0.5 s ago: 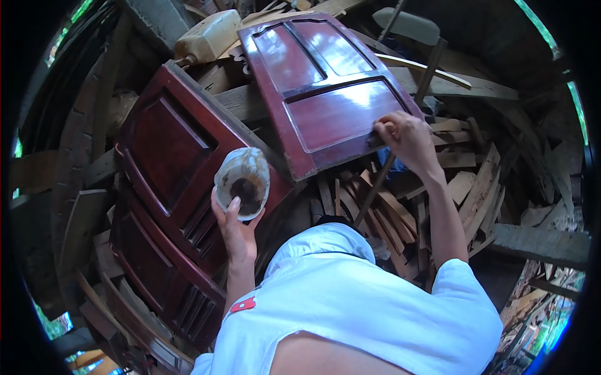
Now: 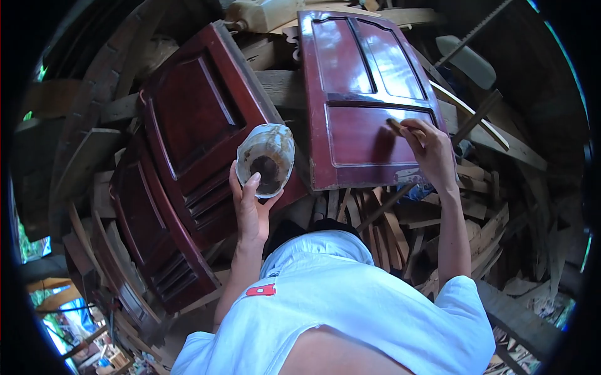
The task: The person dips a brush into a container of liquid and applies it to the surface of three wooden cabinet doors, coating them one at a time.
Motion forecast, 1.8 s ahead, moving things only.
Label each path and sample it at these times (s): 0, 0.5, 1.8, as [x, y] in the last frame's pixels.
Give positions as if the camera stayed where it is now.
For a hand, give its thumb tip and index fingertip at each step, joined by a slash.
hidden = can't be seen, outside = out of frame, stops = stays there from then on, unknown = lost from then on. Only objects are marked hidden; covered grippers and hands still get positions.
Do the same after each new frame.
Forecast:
cut plastic container of varnish: [265, 160] [238, 157] [249, 100]
small paintbrush: [398, 128] [322, 88] [318, 74]
left hand: [256, 177]/[240, 160] [228, 172]/[218, 160] [237, 109]/[227, 109]
right hand: [403, 131]/[401, 124] [335, 77]/[329, 73] [330, 64]/[324, 62]

